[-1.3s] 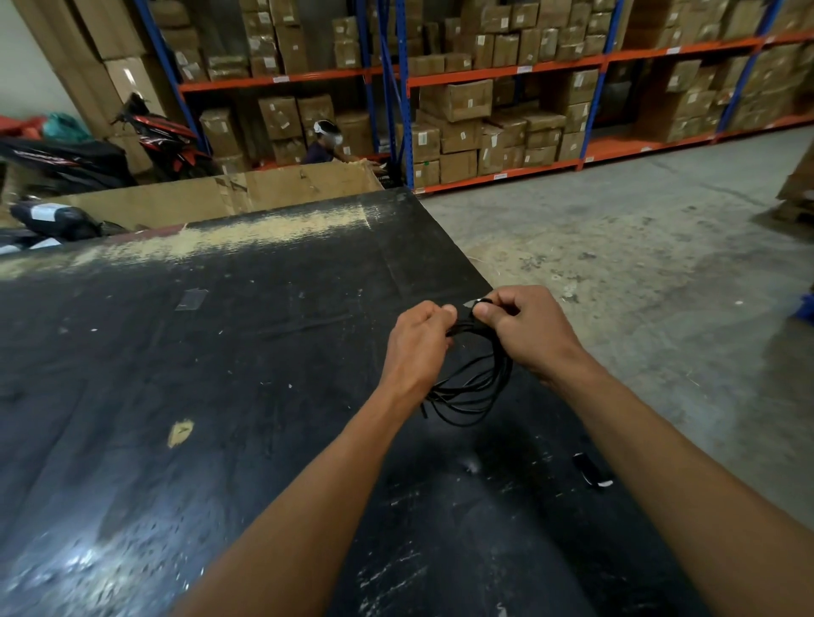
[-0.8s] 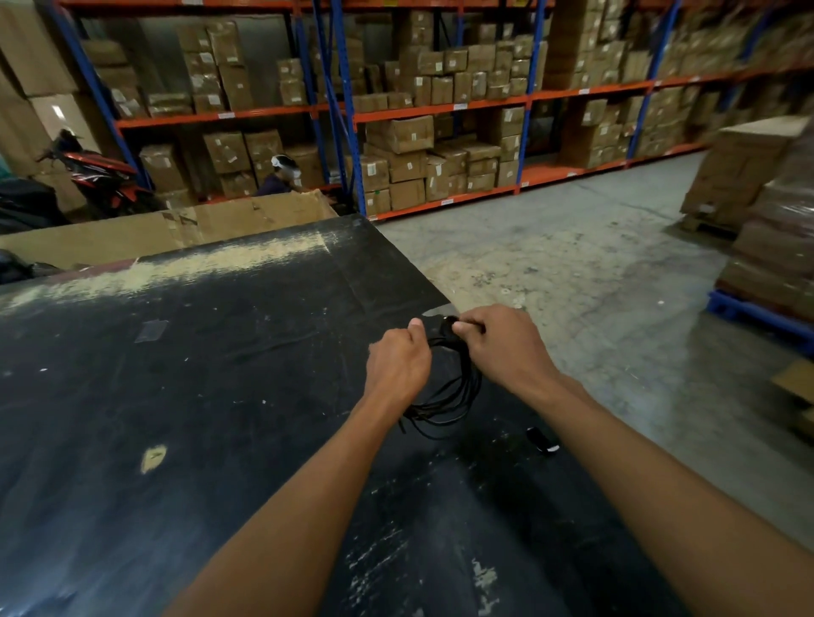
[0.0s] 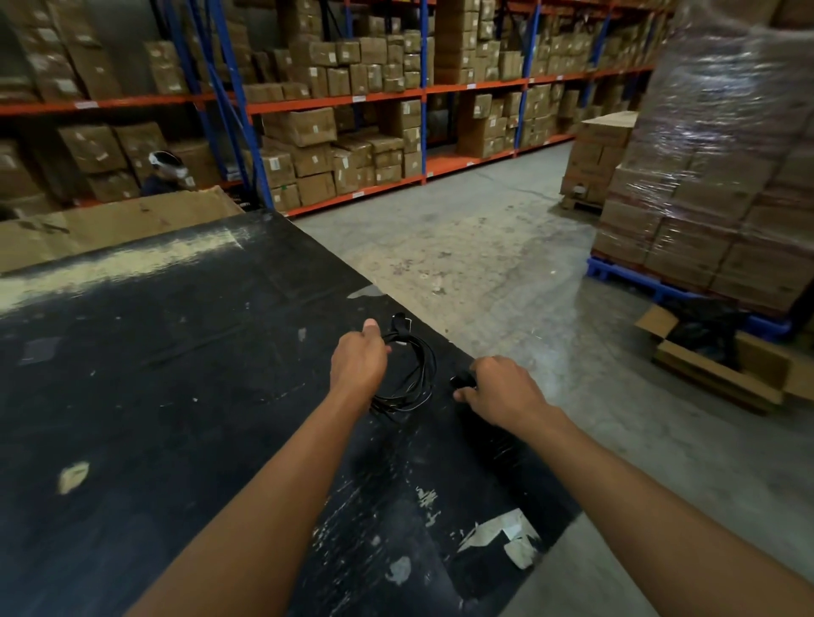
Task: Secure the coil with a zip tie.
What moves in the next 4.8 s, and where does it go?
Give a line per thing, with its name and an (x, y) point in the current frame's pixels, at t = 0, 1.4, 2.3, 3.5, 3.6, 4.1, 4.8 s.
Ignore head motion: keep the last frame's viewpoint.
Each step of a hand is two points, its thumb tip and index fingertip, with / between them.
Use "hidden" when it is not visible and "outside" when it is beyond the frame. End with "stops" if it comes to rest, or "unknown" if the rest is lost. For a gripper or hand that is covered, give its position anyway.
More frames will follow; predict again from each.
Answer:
coiled black cable with white tag: (402, 371) (320, 328) (299, 324) (306, 333) (304, 332) (324, 318) (315, 320)
small black tie strap: (463, 380) hidden hidden (357, 301) (350, 295) (336, 291) (315, 283)
left hand: (367, 316)/(390, 349) (291, 329)/(296, 317) (289, 310)/(315, 328) (274, 313)/(284, 326) (273, 308)/(286, 324) (288, 293)/(302, 307) (305, 292)/(301, 305)
right hand: (455, 392)/(480, 390) (346, 333)/(344, 304) (313, 307)/(298, 293) (352, 289)/(333, 277) (346, 288)/(329, 267) (314, 269)/(322, 272) (312, 281)/(310, 274)

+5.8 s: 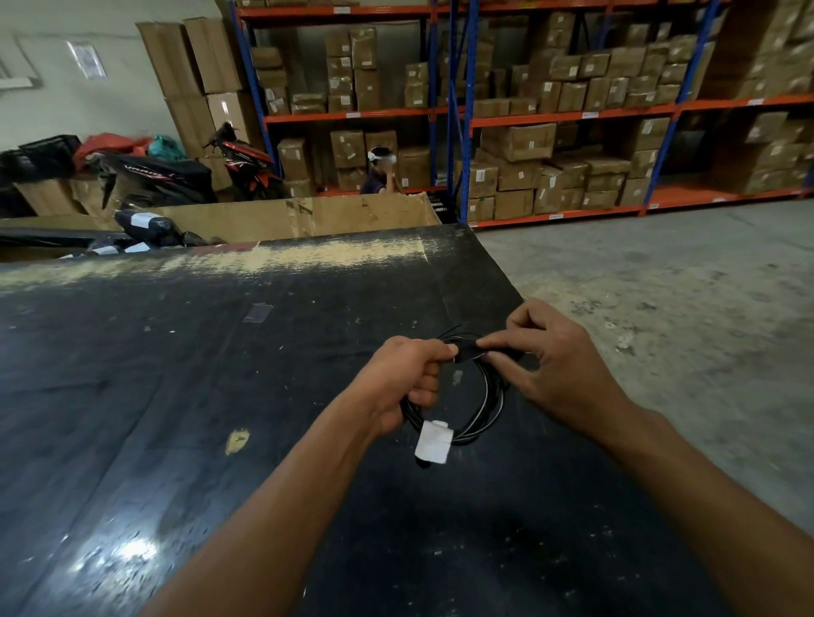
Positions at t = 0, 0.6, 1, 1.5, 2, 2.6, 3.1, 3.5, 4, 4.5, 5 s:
coiled black cable with white tag: (458, 389) (459, 396) (469, 394) (468, 395) (479, 384) (480, 381) (479, 382) (483, 372) (490, 376) (496, 372) (499, 373)
small black tie strap: (468, 349) (485, 382) (480, 348) (480, 350) (487, 340) (484, 336) (480, 335) (489, 322) (483, 322) (503, 309) (505, 313)
left hand: (451, 350)/(442, 354) (449, 342)/(441, 356) (456, 331)/(458, 341) (462, 338)/(468, 344) (477, 342)/(462, 331) (474, 336)/(457, 320) (467, 331)/(449, 314) (475, 318)/(463, 303) (468, 318)/(474, 315) (489, 304)/(495, 291) (494, 315)/(495, 349)
right hand: (489, 357)/(483, 340) (478, 386)/(474, 379) (487, 366)/(497, 362) (486, 366)/(495, 357) (503, 332)/(496, 331) (495, 332)/(492, 332) (499, 333)/(498, 328) (515, 316)/(509, 316) (510, 321)/(505, 319) (517, 300)/(516, 302) (512, 304)/(515, 303)

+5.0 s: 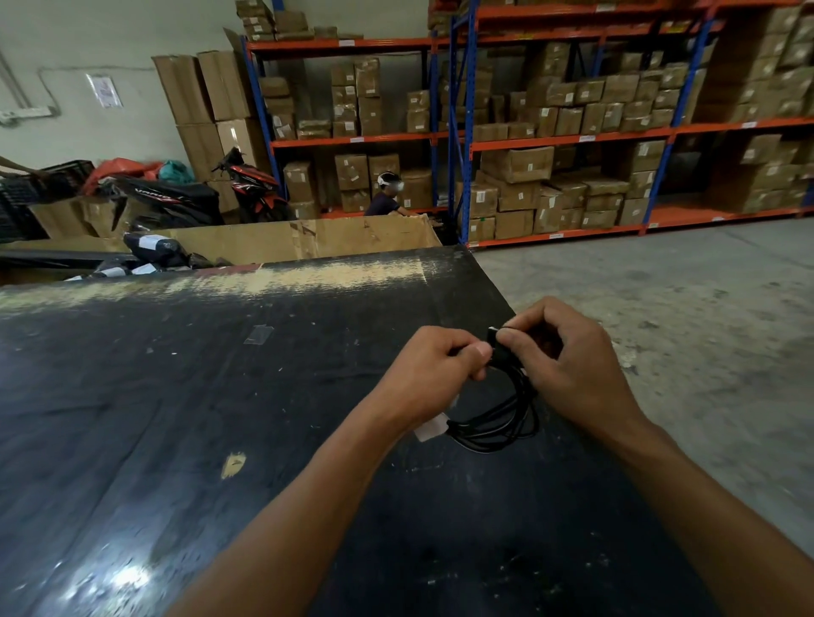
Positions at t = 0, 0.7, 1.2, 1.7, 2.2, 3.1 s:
coiled black cable with white tag: (490, 398) (494, 397) (452, 388) (387, 411) (357, 457) (362, 448)
left hand: (485, 341)/(485, 375) (467, 315)/(479, 360) (410, 304)/(429, 348) (331, 349)/(362, 375) (317, 447)/(319, 468) (311, 441)/(316, 456)
right hand: (501, 331)/(504, 330) (502, 311)/(498, 345) (482, 333)/(467, 361) (427, 400)/(408, 408) (385, 444)/(385, 461) (397, 429)/(407, 437)

